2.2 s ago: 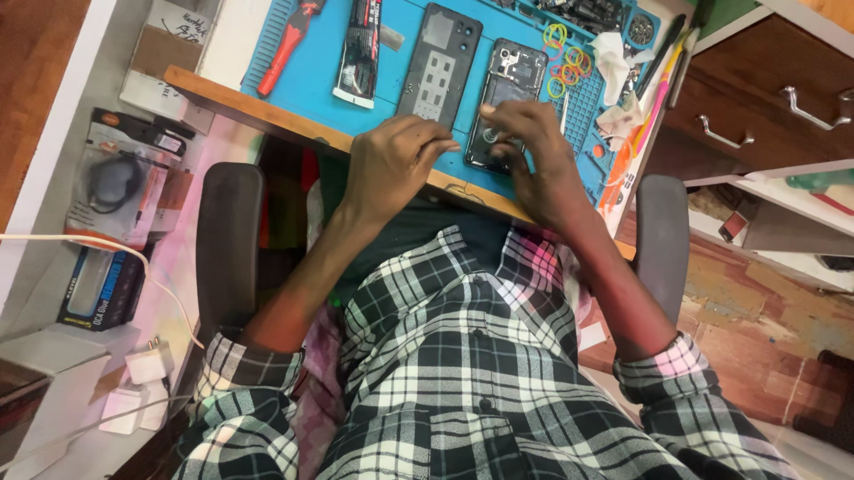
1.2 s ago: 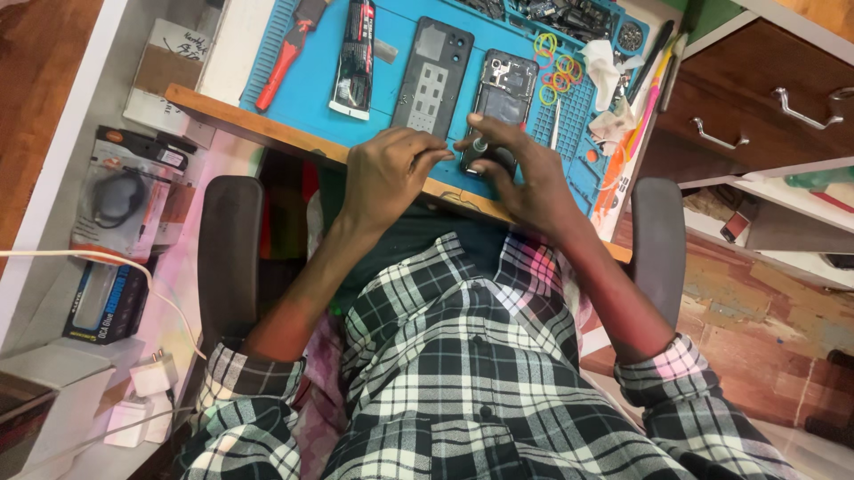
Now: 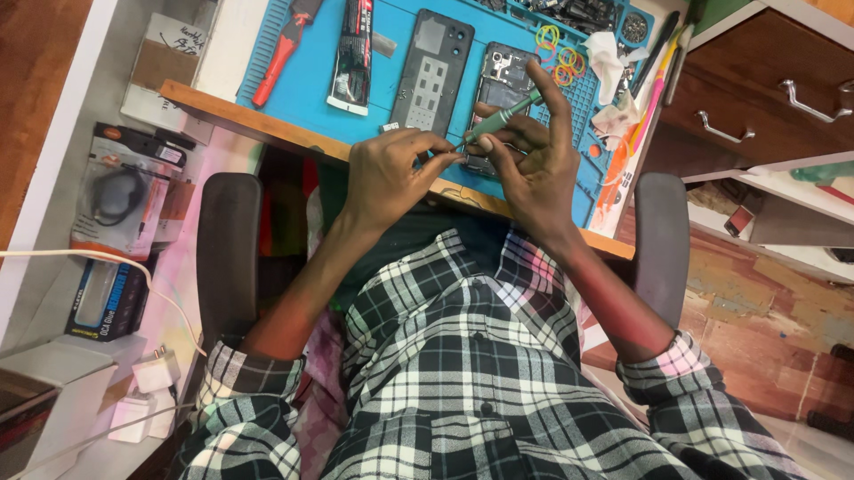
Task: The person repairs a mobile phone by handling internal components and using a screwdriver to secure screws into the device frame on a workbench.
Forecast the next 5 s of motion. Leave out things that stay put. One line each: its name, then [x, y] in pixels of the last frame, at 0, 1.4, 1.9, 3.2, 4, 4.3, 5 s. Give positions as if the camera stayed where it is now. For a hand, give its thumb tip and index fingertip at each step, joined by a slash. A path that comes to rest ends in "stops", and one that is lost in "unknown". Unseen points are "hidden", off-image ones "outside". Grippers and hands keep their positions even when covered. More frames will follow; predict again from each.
green precision screwdriver: [499, 120] [580, 59] [562, 65] [565, 64] [537, 47] [491, 48] [441, 44]
left hand: [459, 159]/[447, 150] [456, 154]/[448, 145] [456, 154]/[448, 146] [397, 107]/[390, 95] [398, 119]/[391, 97] [402, 122]/[393, 97] [405, 123]/[390, 91]
right hand: [482, 139]/[538, 66] [568, 71]/[631, 17] [553, 77]/[593, 17] [548, 78]/[583, 16] [526, 57]/outside [482, 64]/outside [435, 62]/outside

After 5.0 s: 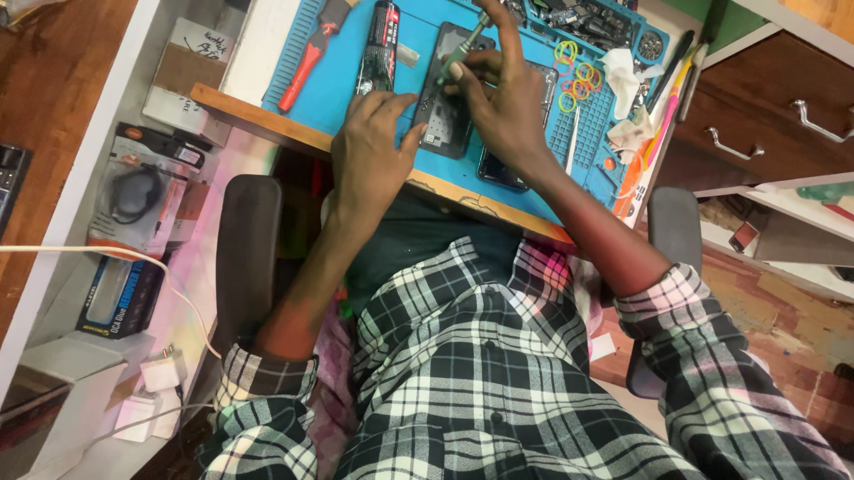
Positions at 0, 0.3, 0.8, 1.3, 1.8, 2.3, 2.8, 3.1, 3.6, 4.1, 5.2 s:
green precision screwdriver: [462, 52] [465, 56] [469, 60] [464, 64] [468, 61] [468, 59] [466, 61] [469, 60] [630, 41] [612, 56] [608, 53]
left hand: [423, 128]/[411, 96] [423, 129]/[412, 98] [434, 130]/[418, 98] [432, 117]/[420, 104] [427, 117]/[420, 107] stops
right hand: [454, 69]/[483, 2] [460, 72]/[488, 4] [465, 70]/[500, 4] [458, 77]/[490, 9] [466, 72]/[498, 7] [466, 73]/[502, 11] [461, 77]/[498, 7] [464, 73]/[503, 9] [615, 45]/[684, 4] [605, 60]/[665, 23] [601, 62]/[683, 25]

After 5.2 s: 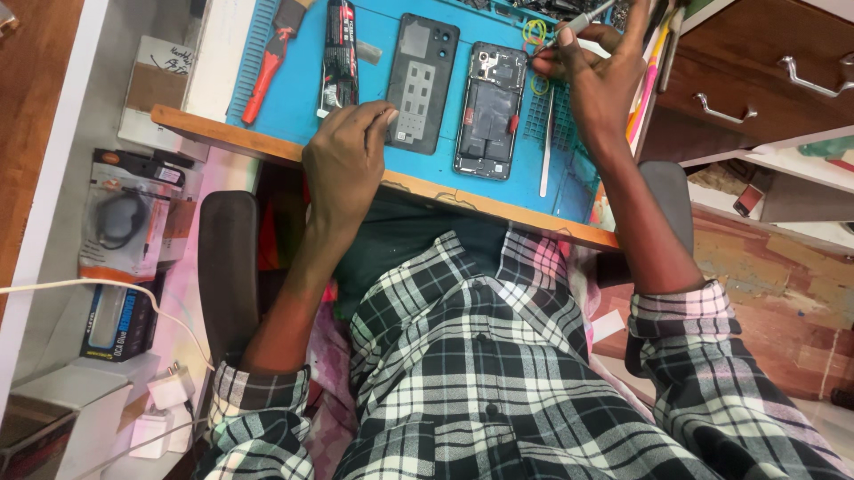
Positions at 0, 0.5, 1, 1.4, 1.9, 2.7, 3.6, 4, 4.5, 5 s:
green precision screwdriver: [575, 25] [570, 24] [548, 33] [541, 40] [543, 40] [543, 39] [539, 32] [503, 61] [473, 88] [474, 89]
left hand: [390, 113]/[386, 105] [392, 115]/[386, 106] [386, 116]/[382, 106] [386, 117]/[382, 108] [386, 115]/[382, 106] [386, 114]/[383, 104] [419, 135]/[413, 124] stops
right hand: [569, 35]/outside [566, 39]/outside [559, 43]/outside [555, 44]/outside [541, 40]/outside [548, 46]/outside [545, 40]/outside [496, 83]/[543, 6] [461, 107]/[510, 28] [462, 106]/[514, 29]

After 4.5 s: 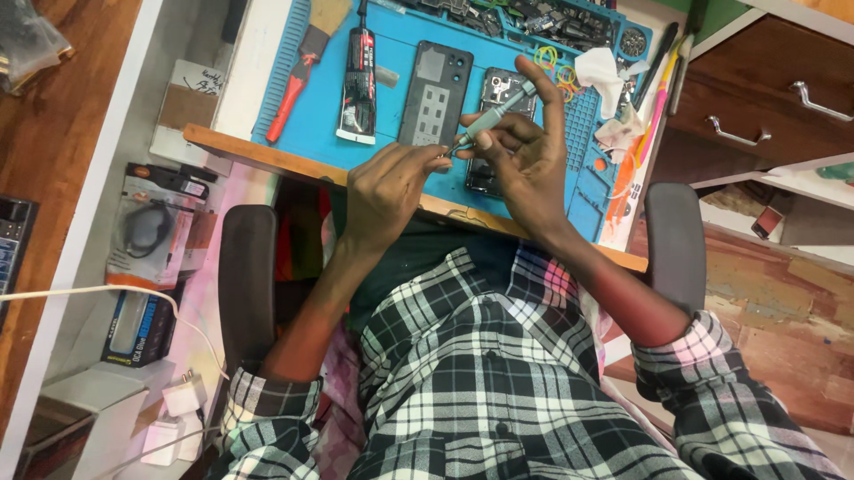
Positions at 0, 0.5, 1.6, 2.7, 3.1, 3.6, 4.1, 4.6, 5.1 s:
green precision screwdriver: [491, 119] [492, 119] [559, 74] [557, 78] [535, 79] [525, 83] [531, 80] [526, 84] [537, 85]
left hand: [444, 162]/[438, 151] [442, 162]/[439, 150] [448, 170]/[444, 159] [448, 173]/[447, 159] [449, 172]/[444, 159] [446, 172]/[443, 159] [448, 172]/[443, 161] [447, 171]/[441, 161] [425, 146]/[418, 137]
right hand: [479, 136]/[527, 64] [481, 135]/[531, 64] [554, 84]/[595, 37] [541, 92]/[597, 26] [528, 95]/[560, 18] [532, 93]/[526, 36] [539, 92]/[537, 38] [543, 96]/[534, 46] [527, 102]/[534, 48]

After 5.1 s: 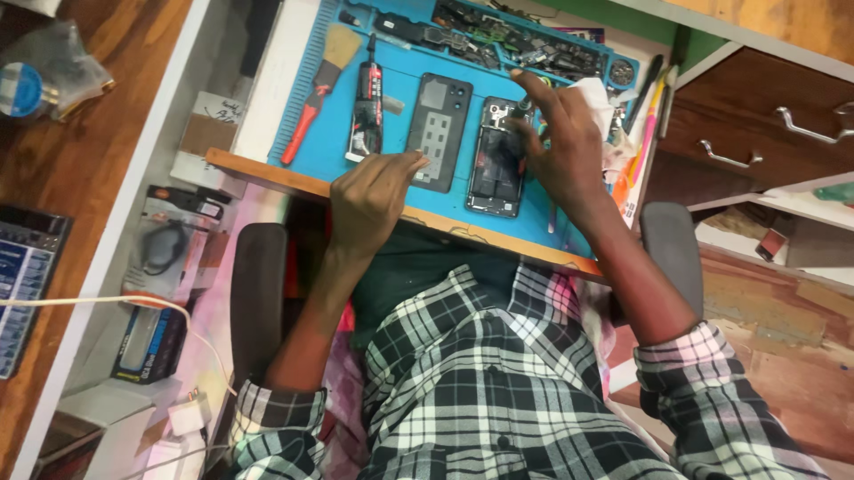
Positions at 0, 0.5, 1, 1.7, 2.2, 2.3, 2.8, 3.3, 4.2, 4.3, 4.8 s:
green precision screwdriver: [524, 107] [521, 107] [489, 149] [490, 147] [552, 69] [535, 75] [515, 78] [513, 79] [512, 82] [511, 82] [502, 91]
left hand: [422, 164]/[414, 155] [433, 176]/[428, 168] [434, 178]/[437, 167] [432, 179]/[436, 165] [431, 177]/[433, 162] [439, 184]/[440, 169] stops
right hand: [516, 123]/[520, 73] [511, 114]/[563, 51] [480, 164]/[525, 102] [486, 158]/[534, 97] [536, 74]/[586, 22] [521, 73]/[558, 30] [498, 85]/[536, 40] [495, 87]/[536, 40] [493, 90]/[538, 37] [491, 90]/[537, 36] [489, 102]/[519, 45]

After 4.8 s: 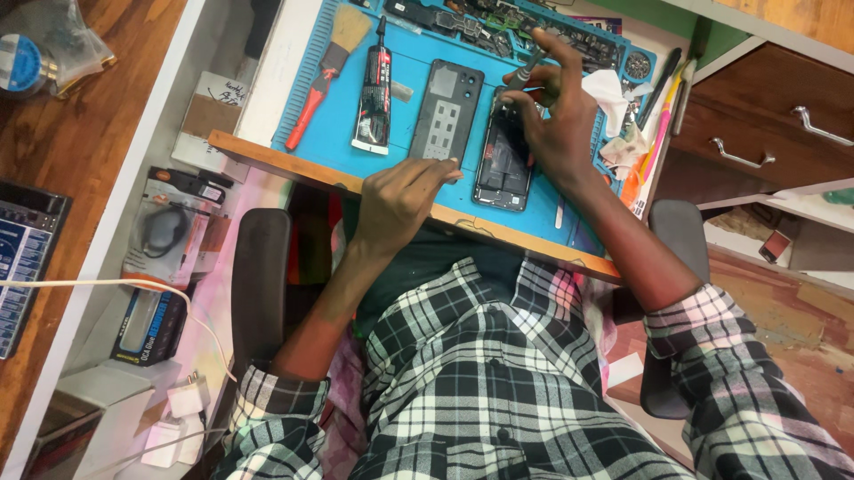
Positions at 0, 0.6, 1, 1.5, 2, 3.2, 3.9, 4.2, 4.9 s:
green precision screwdriver: [520, 80] [509, 90] [509, 87] [511, 86] [510, 87] [496, 131] [496, 135] [515, 119] [552, 49]
right hand: [506, 91]/[542, 31] [517, 101]/[516, 56] [502, 101]/[524, 51] [515, 100]/[518, 51] [513, 95]/[521, 46] [488, 145]/[530, 80] [490, 148]/[532, 86] [509, 128]/[557, 68] [541, 53]/outside

